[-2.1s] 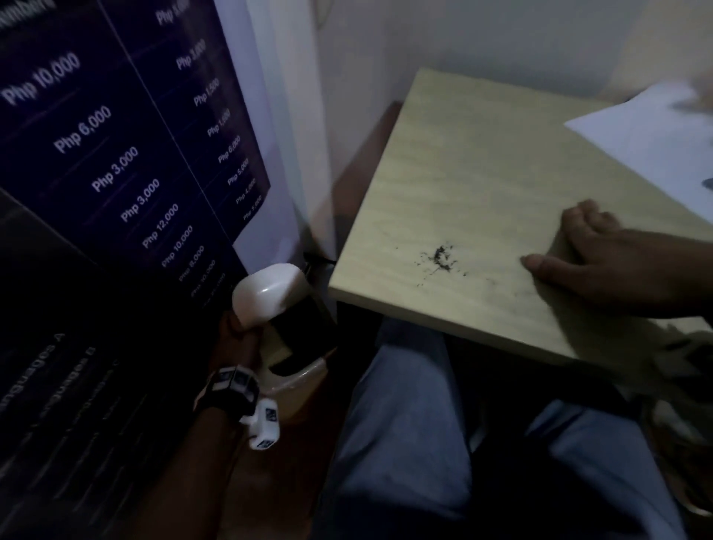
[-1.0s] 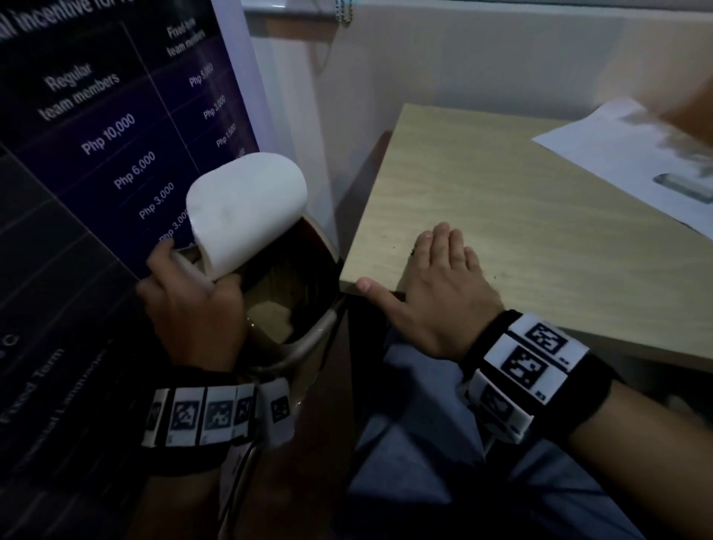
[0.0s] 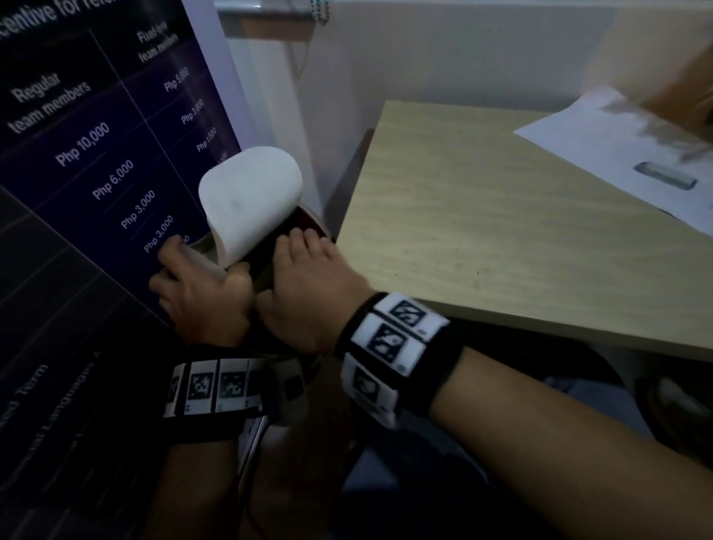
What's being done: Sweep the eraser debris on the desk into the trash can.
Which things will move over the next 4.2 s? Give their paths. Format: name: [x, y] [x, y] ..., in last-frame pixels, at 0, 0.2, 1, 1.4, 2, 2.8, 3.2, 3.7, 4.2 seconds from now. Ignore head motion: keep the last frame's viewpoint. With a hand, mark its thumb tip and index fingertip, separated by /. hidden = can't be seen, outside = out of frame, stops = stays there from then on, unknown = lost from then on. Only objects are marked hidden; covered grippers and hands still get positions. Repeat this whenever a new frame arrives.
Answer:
small trash can with white swing lid: [258, 247] [264, 261] [264, 266] [266, 254] [274, 256] [285, 238] [287, 232] stops
left hand: [238, 266]/[175, 240] [242, 267]/[177, 243] [243, 267]/[181, 250] [244, 258]/[181, 240] [256, 255]/[195, 238] [266, 236]/[210, 220] [275, 232]/[226, 224] [277, 228]/[224, 216] [277, 230]/[225, 217]
right hand: [265, 287]/[289, 235] [374, 252]/[426, 203] [425, 246]/[478, 201] [261, 297]/[297, 256] [339, 211]/[344, 172] [401, 130]/[418, 116] [356, 237]/[346, 182] [349, 299]/[345, 243] [391, 201]/[420, 156]

